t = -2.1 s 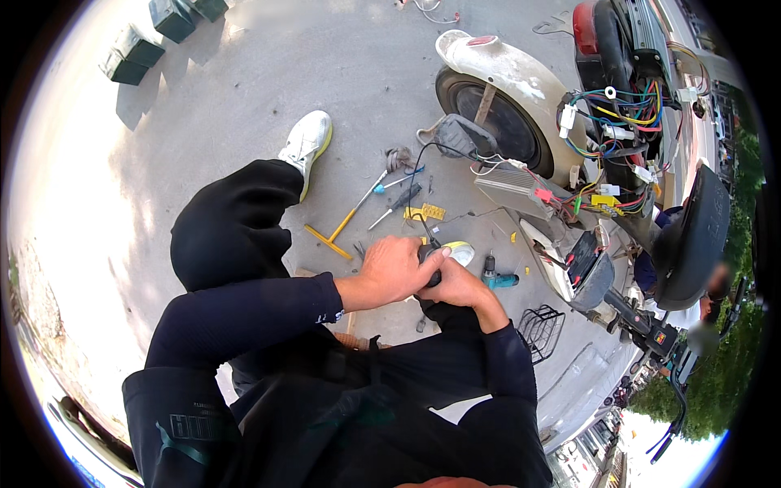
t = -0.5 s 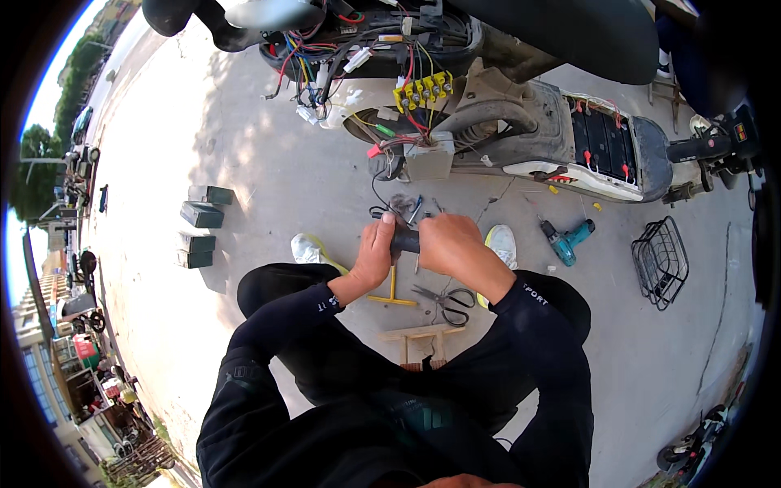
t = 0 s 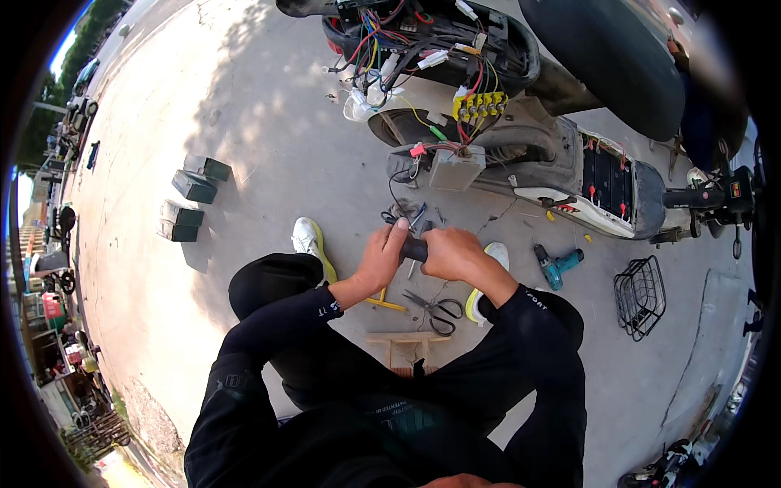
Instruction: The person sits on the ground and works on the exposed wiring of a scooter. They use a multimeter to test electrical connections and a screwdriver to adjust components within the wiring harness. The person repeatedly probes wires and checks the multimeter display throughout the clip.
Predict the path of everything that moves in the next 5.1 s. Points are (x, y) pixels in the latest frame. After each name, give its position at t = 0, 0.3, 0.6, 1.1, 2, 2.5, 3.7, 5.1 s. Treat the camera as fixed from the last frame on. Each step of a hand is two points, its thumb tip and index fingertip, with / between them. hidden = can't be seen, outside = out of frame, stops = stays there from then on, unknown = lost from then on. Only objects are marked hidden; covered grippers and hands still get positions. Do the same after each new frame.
black throttle grip with cable: (414, 249) (400, 254) (407, 254) (398, 252) (410, 253) (411, 253) (413, 253) (405, 253)
left hand: (403, 220)/(402, 250) (390, 225)/(388, 251) (399, 228)/(390, 251) (387, 224)/(386, 249) (402, 227)/(392, 250) (403, 228)/(392, 249) (405, 228)/(394, 247) (398, 226)/(388, 252)
right hand: (436, 261)/(434, 256) (420, 265)/(418, 258) (419, 273)/(418, 258) (418, 266)/(418, 260) (420, 270)/(420, 253) (421, 270)/(418, 249) (422, 270)/(423, 253) (423, 264)/(421, 259)

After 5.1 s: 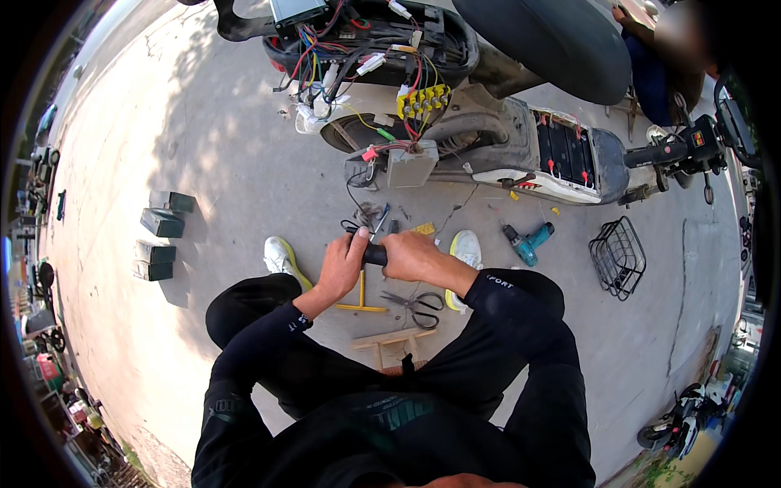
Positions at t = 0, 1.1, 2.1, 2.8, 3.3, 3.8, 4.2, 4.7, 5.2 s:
black throttle grip with cable: (375, 254) (374, 254) (377, 255) (378, 255) (383, 257) (383, 249) (392, 241) stops
left hand: (363, 229)/(357, 256) (363, 230)/(358, 257) (365, 229)/(363, 254) (367, 229)/(363, 255) (372, 232)/(365, 255) (372, 227)/(367, 247) (381, 224)/(377, 235) (381, 226)/(373, 238) (381, 227)/(372, 249)
right hand: (394, 262)/(391, 258) (395, 263)/(392, 258) (392, 269)/(390, 254) (394, 267)/(392, 256) (396, 273)/(394, 256) (393, 265)/(392, 248) stops

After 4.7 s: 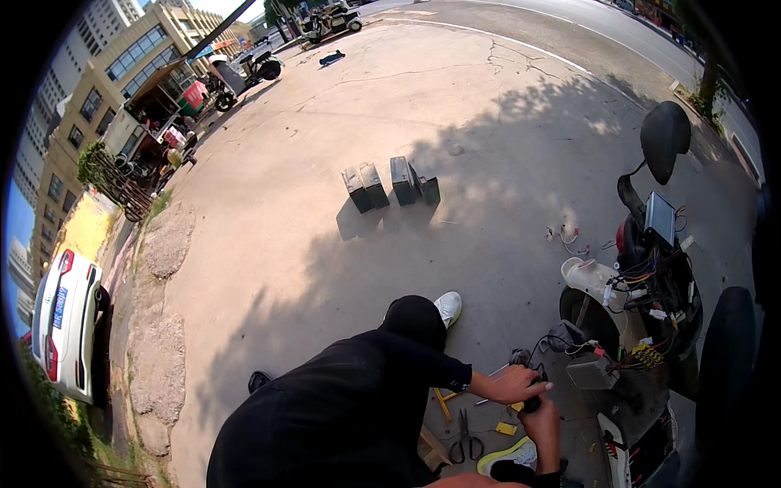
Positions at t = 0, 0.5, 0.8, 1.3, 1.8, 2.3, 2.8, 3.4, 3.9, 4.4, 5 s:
black throttle grip with cable: (532, 400) (529, 400) (527, 400) (530, 401) (530, 393) (535, 404) (531, 406) (527, 405) (517, 406) (521, 390) (529, 366)
left hand: (545, 385)/(526, 383) (546, 385)/(520, 389) (545, 384)/(517, 387) (546, 388)/(521, 387) (536, 391)/(518, 377) (534, 403)/(522, 389) (533, 405)/(518, 391) (535, 400)/(517, 388) (535, 397)/(510, 389) (541, 372)/(511, 376) (547, 345)/(524, 367)
right hand: (518, 410)/(527, 398) (520, 414)/(528, 399) (517, 414)/(526, 399) (518, 414)/(527, 401) (508, 400)/(515, 400) (499, 400)/(507, 398) (496, 405)/(504, 400) (493, 411)/(498, 413) (497, 409)/(504, 408) (518, 404)/(526, 398) (546, 382)/(551, 380)

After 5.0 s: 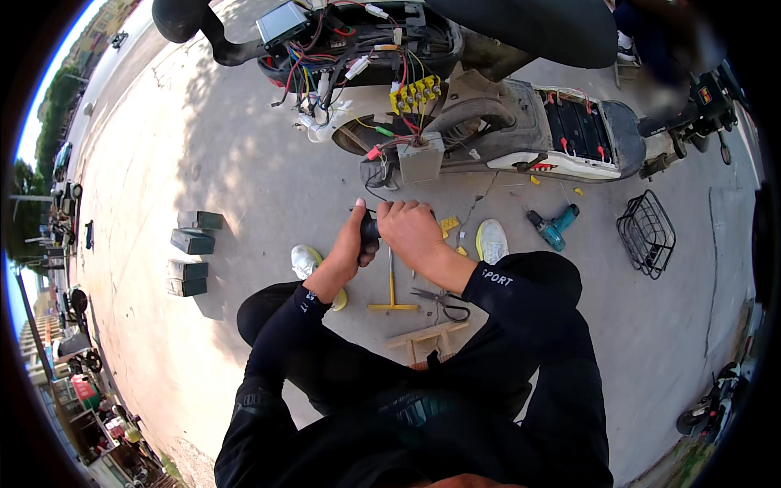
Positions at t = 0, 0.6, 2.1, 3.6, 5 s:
black throttle grip with cable: (370, 228) (393, 234) (408, 265) (418, 266) (418, 268)
left hand: (359, 199)/(369, 233) (383, 202)/(387, 242) (407, 254)/(394, 250) (417, 256)/(401, 250) (417, 256)/(401, 254)
right hand: (400, 217)/(400, 212) (415, 244)/(416, 235) (404, 281)/(408, 272) (415, 284)/(419, 275) (416, 283)/(421, 273)

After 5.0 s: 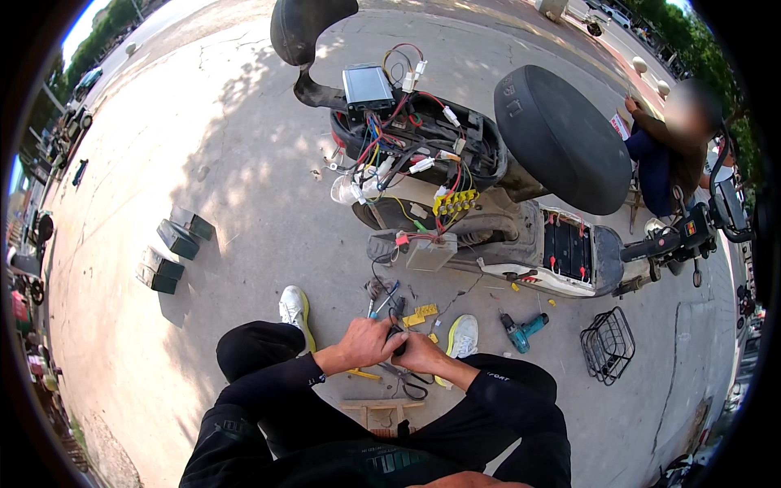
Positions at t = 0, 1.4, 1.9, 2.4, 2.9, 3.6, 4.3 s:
black throttle grip with cable: (398, 344) (369, 341) (379, 339) stops
silver-blue controller box with wires: (367, 87) (367, 87) (367, 87) (373, 102) (363, 104) (372, 97) (375, 91)
left hand: (405, 335)/(389, 329) (402, 73)/(375, 78) (409, 71)/(386, 71) (373, 66)/(387, 72) (367, 64)/(383, 67) (370, 61)/(380, 65) (389, 47)/(397, 62)
right hand: (394, 357)/(400, 349) (389, 327)/(387, 327) (390, 304)/(392, 300) (415, 164)/(416, 148) (377, 76)/(377, 93) (388, 84)/(389, 98) (398, 82)/(407, 84)

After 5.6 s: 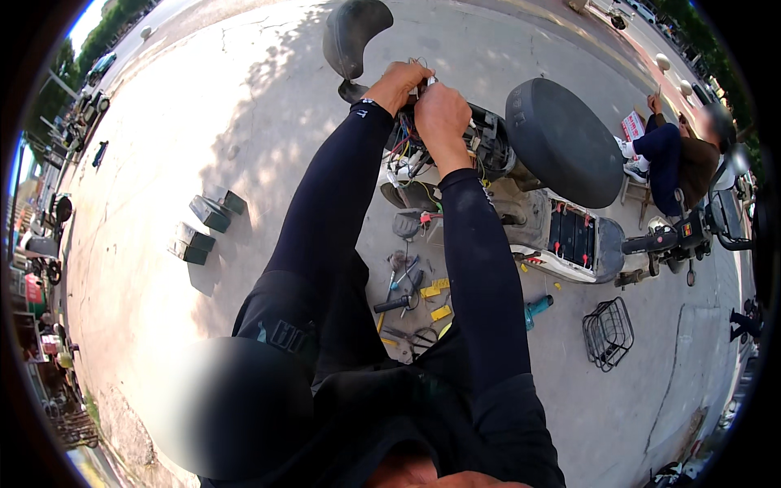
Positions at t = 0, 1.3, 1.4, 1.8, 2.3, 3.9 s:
silver-blue controller box with wires: (409, 100) (330, 156) (302, 193) (334, 264) (372, 289) (388, 263)
left hand: (432, 66)/(427, 74) (340, 176)/(331, 139) (319, 211)/(294, 182) (353, 273)/(323, 255) (390, 298)/(357, 269) (388, 229)/(390, 221)
right hand: (420, 90)/(429, 103) (453, 251)/(461, 235) (448, 258)/(457, 240) (409, 247)/(408, 243) (397, 227)/(396, 230) (406, 235)/(400, 232)

